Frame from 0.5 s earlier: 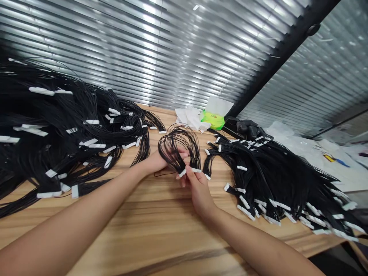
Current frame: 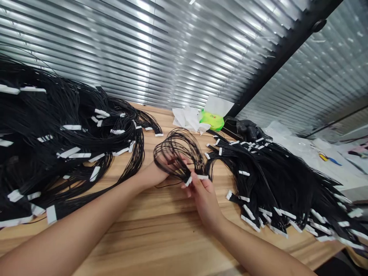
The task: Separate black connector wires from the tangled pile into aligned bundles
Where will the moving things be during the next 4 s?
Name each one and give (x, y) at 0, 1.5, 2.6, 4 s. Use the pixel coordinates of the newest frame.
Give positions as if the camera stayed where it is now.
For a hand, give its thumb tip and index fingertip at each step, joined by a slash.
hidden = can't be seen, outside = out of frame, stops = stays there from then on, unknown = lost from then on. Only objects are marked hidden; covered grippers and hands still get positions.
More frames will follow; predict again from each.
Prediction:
looped black wire harness with white connectors: (179, 155) (191, 149) (184, 144) (177, 142)
left hand: (189, 160)/(188, 166) (184, 164)/(186, 164) (178, 160)/(171, 162) (160, 140)/(149, 146)
right hand: (193, 170)/(186, 179) (200, 161)/(194, 178) (189, 155)/(184, 166) (188, 160)/(178, 167)

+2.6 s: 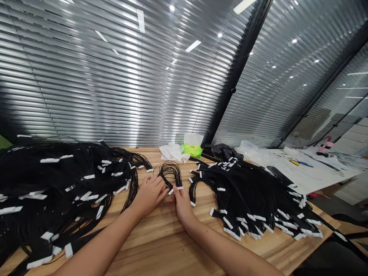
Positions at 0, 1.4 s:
left hand: (167, 189)/(162, 192) (151, 176)/(144, 182)

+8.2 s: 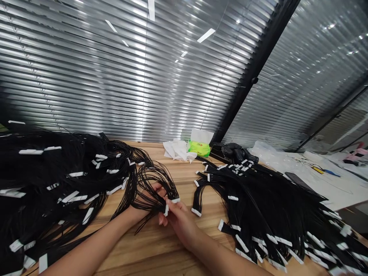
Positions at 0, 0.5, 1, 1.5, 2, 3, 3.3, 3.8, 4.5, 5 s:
looped black wire harness with white connectors: (154, 189) (152, 189) (153, 187) (158, 177) (160, 175) (157, 180) (157, 181) (155, 181) (169, 172) (158, 184)
left hand: (169, 190)/(166, 194) (173, 193)/(174, 189) (167, 184)/(168, 189) (148, 199)/(152, 197) (151, 195)/(153, 190) (152, 202)/(157, 197) (152, 202)/(156, 198) (153, 201)/(157, 198) (153, 205)/(147, 208) (145, 190)/(152, 190)
right hand: (167, 198)/(161, 212) (164, 201)/(158, 214) (164, 196)/(159, 207) (166, 190)/(161, 198) (167, 188)/(163, 196) (164, 193)/(161, 200) (164, 193)/(163, 202) (162, 194)/(161, 201) (177, 184)/(174, 189) (166, 200)/(163, 205)

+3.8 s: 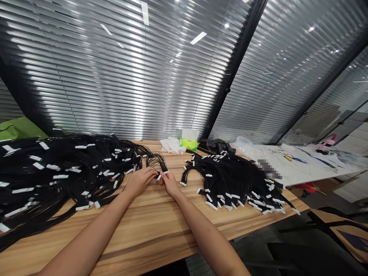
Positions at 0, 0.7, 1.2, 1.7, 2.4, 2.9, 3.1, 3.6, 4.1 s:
looped black wire harness with white connectors: (156, 163) (164, 158) (158, 165) (151, 168) (150, 168) (149, 168) (149, 167) (153, 163) (148, 165)
left hand: (155, 175)/(157, 174) (155, 176)/(152, 179) (150, 168)/(154, 170) (151, 169)/(153, 166) (148, 168)/(148, 166) (148, 168)/(150, 167) (146, 167)/(148, 167) (152, 170)/(151, 171) (153, 177)/(155, 179)
right hand: (160, 170)/(160, 176) (169, 165)/(168, 169) (163, 171)/(161, 175) (161, 172)/(158, 176) (159, 174)/(158, 179) (158, 173)/(156, 178) (158, 173)/(158, 177) (162, 171)/(161, 175) (157, 175)/(156, 178)

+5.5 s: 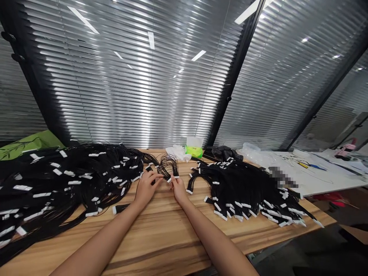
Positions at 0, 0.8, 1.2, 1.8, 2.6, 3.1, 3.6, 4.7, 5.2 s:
looped black wire harness with white connectors: (167, 167) (166, 169) (165, 169) (172, 163) (161, 172) (159, 173) (152, 178) (152, 181) (162, 170)
left hand: (161, 177)/(163, 176) (162, 180)/(165, 177) (163, 179)/(164, 179) (162, 178)/(159, 181) (158, 174)/(156, 172) unknown
right hand: (171, 174)/(169, 179) (169, 173)/(169, 180) (167, 174)/(167, 180) (175, 167)/(174, 172) (166, 176)/(161, 177) (165, 177)/(162, 179) (162, 180)/(160, 183) (162, 181)/(158, 182) (170, 172)/(169, 177)

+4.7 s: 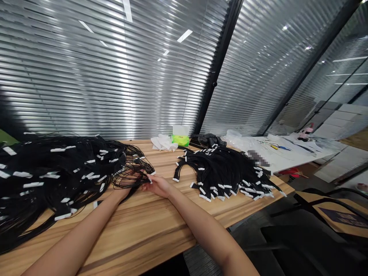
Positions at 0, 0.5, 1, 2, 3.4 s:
looped black wire harness with white connectors: (133, 175) (145, 162) (152, 158) (150, 162) (155, 163)
left hand: (139, 168)/(139, 171) (141, 165)/(139, 169) (143, 167)/(143, 162) (146, 170)/(146, 169) (152, 179)/(152, 179)
right hand: (145, 173)/(141, 175) (154, 164)/(153, 169) (157, 162)/(156, 168) (153, 165)/(154, 171) (162, 166)/(163, 171)

